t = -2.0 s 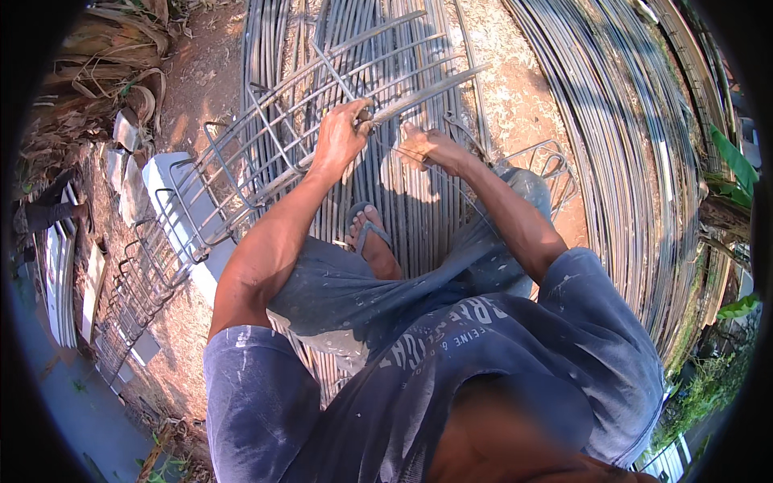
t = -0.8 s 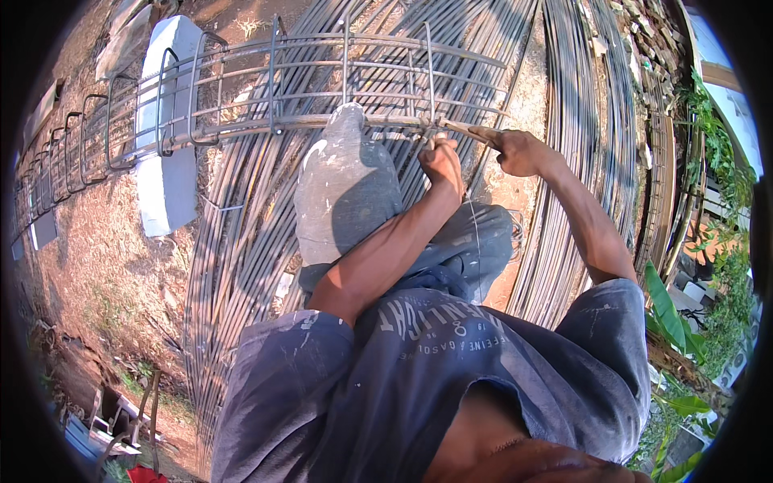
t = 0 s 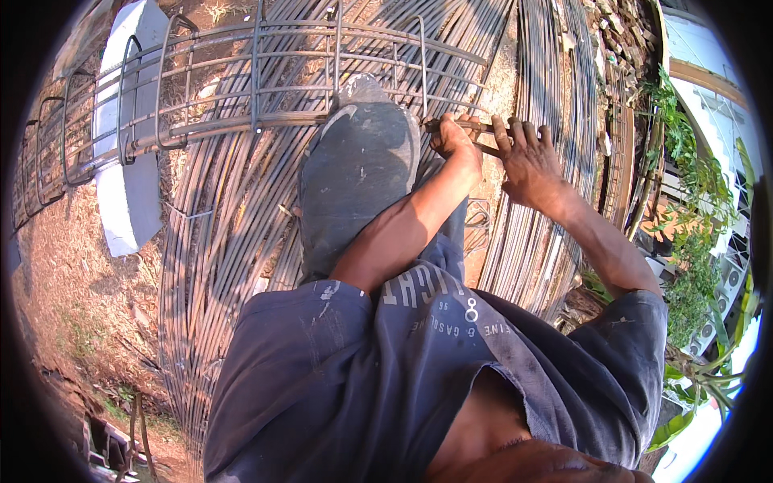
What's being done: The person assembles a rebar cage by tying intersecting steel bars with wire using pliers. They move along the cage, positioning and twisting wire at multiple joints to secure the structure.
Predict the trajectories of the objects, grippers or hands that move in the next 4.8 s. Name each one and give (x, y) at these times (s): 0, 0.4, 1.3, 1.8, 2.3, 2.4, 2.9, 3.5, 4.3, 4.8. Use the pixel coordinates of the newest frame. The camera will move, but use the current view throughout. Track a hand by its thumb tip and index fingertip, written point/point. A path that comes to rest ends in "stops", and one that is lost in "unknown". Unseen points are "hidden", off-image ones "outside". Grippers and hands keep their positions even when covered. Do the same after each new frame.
steel tying pliers: (476, 132) (475, 100) (487, 158) (491, 127) (477, 185) (480, 197) (470, 237) (473, 214) (474, 191) (474, 191)
thin tie wire: hidden hidden (566, 196) (584, 137) (533, 206) (521, 220) (463, 282) (474, 170) hidden hidden
left hand: (445, 113)/(450, 116) (442, 89)/(458, 94) (472, 153)/(478, 127) (483, 137)/(483, 116) (461, 182)/(469, 175) (460, 193)/(476, 182) (435, 220)/(444, 219) (485, 137)/(491, 123) (361, 45)/(361, 38) (378, 27)/(377, 21)
right hand: (509, 169)/(497, 118) (508, 86)/(484, 74) (495, 164)/(488, 168) (512, 130)/(511, 114) (478, 207)/(480, 207) (468, 218)/(471, 224) (470, 243)/(449, 239) (463, 195)/(459, 186) (433, 212)/(433, 206) (446, 190)/(444, 180)

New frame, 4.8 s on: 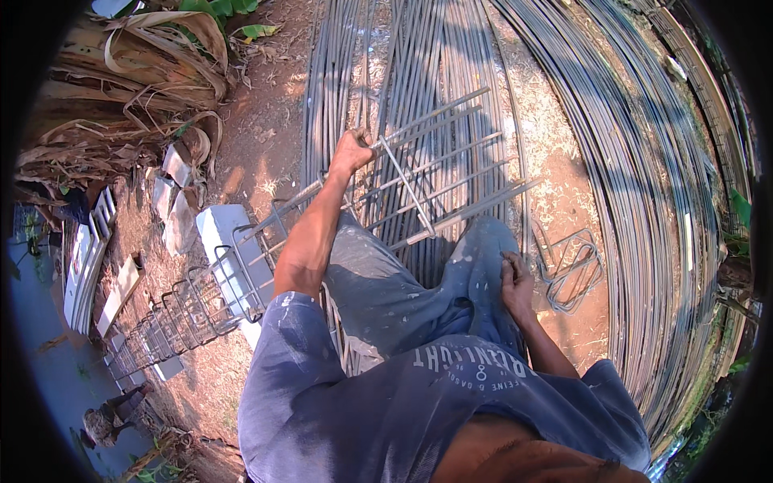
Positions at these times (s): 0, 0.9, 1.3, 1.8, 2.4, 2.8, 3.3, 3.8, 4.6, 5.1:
thin tie wire: hidden (380, 142) (379, 143) (382, 139) (389, 143) (393, 142) (378, 144) (391, 139) (403, 129) (400, 133)
left hand: (370, 153)/(366, 147) (370, 147)/(375, 138) (369, 153)/(374, 135) (369, 132)/(380, 134) (390, 161)/(388, 133) (380, 151)/(381, 139) (361, 148)/(366, 149) (382, 135)/(377, 129) (398, 136)/(392, 135) (389, 140)/(389, 138)
right hand: (506, 262)/(503, 252) (386, 151)/(383, 146) (385, 150)/(382, 149) (387, 142)/(391, 145) (390, 143)/(395, 149) (389, 144)/(394, 142) (384, 146)/(390, 146) (389, 139)/(396, 141) (416, 125)/(414, 119) (409, 119)/(410, 117)

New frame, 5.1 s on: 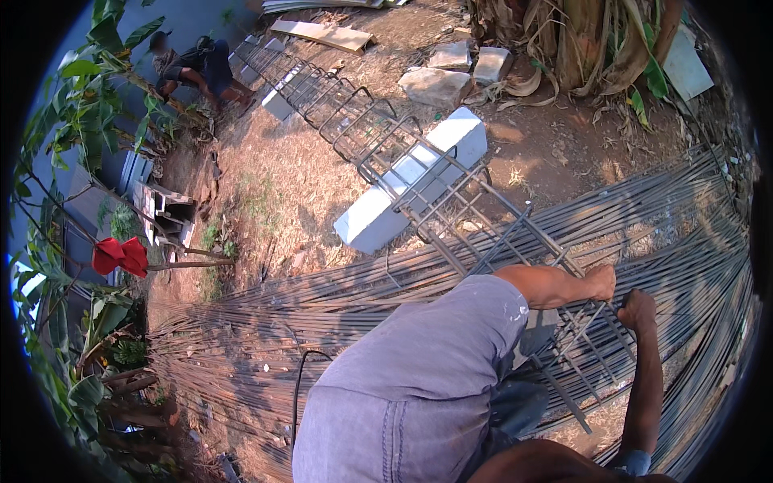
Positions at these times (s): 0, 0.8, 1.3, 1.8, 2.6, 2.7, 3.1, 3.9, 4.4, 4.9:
steel tying pliers: hidden (528, 449) (528, 435) (532, 471) (633, 315) (634, 314) (636, 288) (636, 267) (630, 268) (627, 278)
thin tie wire: (614, 303) (606, 280) (604, 280) (603, 286) (614, 299) (615, 301) (616, 301) hidden hidden hidden
left hand: (606, 294)/(607, 293) (611, 277)/(611, 274) (595, 290)/(609, 278) (599, 299)/(604, 284) (602, 300)/(602, 292) (606, 305)/(612, 294) (607, 305)/(604, 296) (652, 281)/(646, 284) (642, 284)/(637, 286) (645, 280)/(643, 275)
right hand: (627, 310)/(628, 309) (503, 461)/(497, 457) (522, 436)/(538, 441) (523, 473)/(521, 470) (658, 333)/(649, 300) (658, 330)/(650, 299) (652, 275)/(657, 271) (677, 281)/(678, 282) (656, 229)/(648, 233) (675, 239)/(664, 230)

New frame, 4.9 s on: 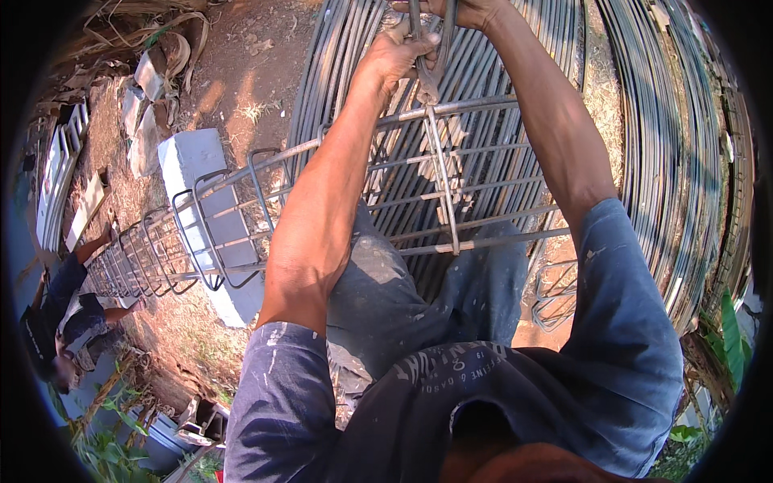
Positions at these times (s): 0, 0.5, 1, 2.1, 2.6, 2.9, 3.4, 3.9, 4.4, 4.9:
steel tying pliers: (429, 54) (418, 49) (427, 42) (401, 37) (434, 58) (538, 143) (588, 273) (544, 314) (498, 292) (452, 270)
thin tie wire: hidden hidden hidden hidden hidden hidden (685, 234) (668, 295) (681, 328) (614, 404)
left hand: (439, 39)/(435, 36) (426, 48)/(425, 55) (465, 33)/(454, 39) (423, 31)/(422, 18) (466, 75)/(462, 44) (533, 164)/(514, 139) (611, 253)/(614, 242) (618, 284)/(619, 279) (638, 320)/(638, 313) (578, 384)/(567, 382)
right hand: outside outside outside outside (435, 11)/outside (594, 122)/(579, 111) (635, 283)/(619, 253) (563, 288)/(554, 273) (526, 295)/(528, 285) (459, 265)/(446, 271)

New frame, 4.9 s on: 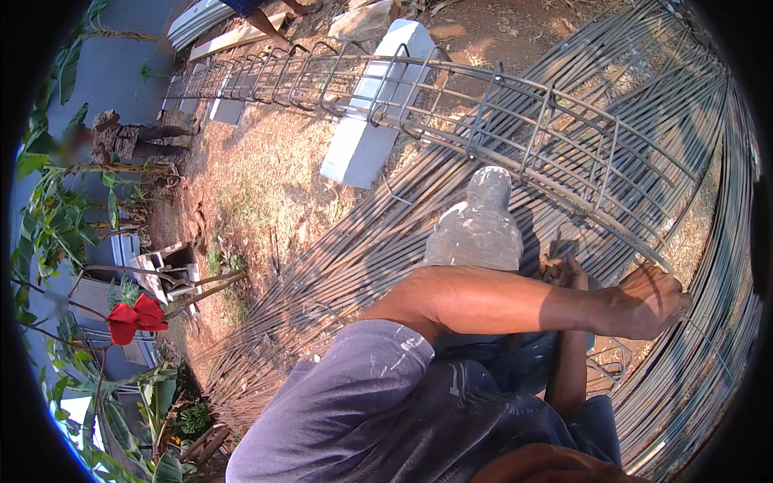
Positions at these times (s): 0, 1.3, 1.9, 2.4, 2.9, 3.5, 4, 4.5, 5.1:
thin tie wire: (703, 338) (617, 311) (631, 286) (642, 279) (660, 279) (667, 274) (620, 336) (554, 395) outside
left hand: (678, 311)/(669, 309) (610, 308)/(623, 289) (623, 273)/(616, 268) (661, 269)/(659, 266) (659, 274)/(655, 261) (667, 264)/(668, 258) (685, 227)/(685, 222) (555, 365)/(561, 386) outside
right hand: (564, 256)/(552, 255) (617, 323)/(613, 316) (626, 306)/(621, 309) (649, 284)/(639, 276) (662, 290)/(653, 287) (661, 294)/(653, 294) (663, 252)/(661, 245) (550, 419)/(544, 409) outside

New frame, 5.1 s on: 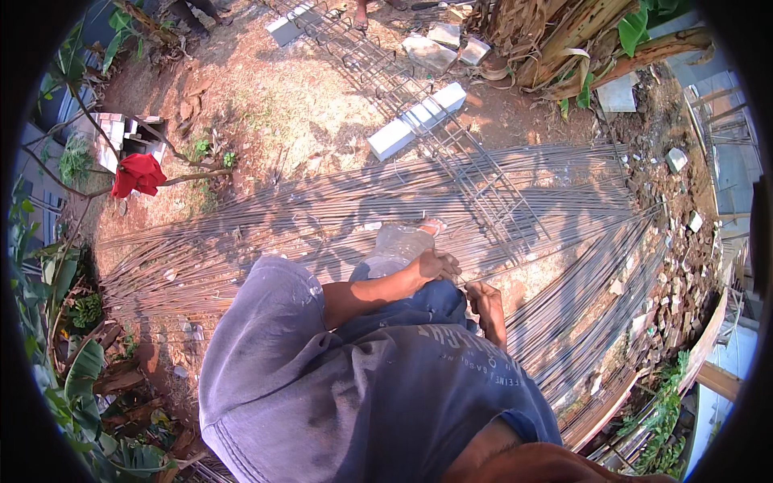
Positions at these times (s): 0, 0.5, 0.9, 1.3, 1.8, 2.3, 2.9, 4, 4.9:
thin tie wire: (460, 279) (428, 266) hidden hidden hidden (319, 114) hidden hidden (361, 70)
left hand: (451, 257)/(457, 262) (411, 240)/(418, 245) (337, 184)/(338, 187) (214, 166)/(217, 168) (249, 97)/(251, 100) (273, 57)/(276, 60) (350, 61)/(356, 59) (360, 64)/(361, 64) (361, 66)/(358, 62)
right hand: (467, 286)/(466, 292) (437, 274)/(434, 277) (423, 281)/(420, 278) (364, 197)/(362, 199) (359, 115)/(361, 118) (317, 114)/(320, 116) (300, 116)/(301, 115) (320, 133)/(323, 131) (358, 79)/(365, 74)

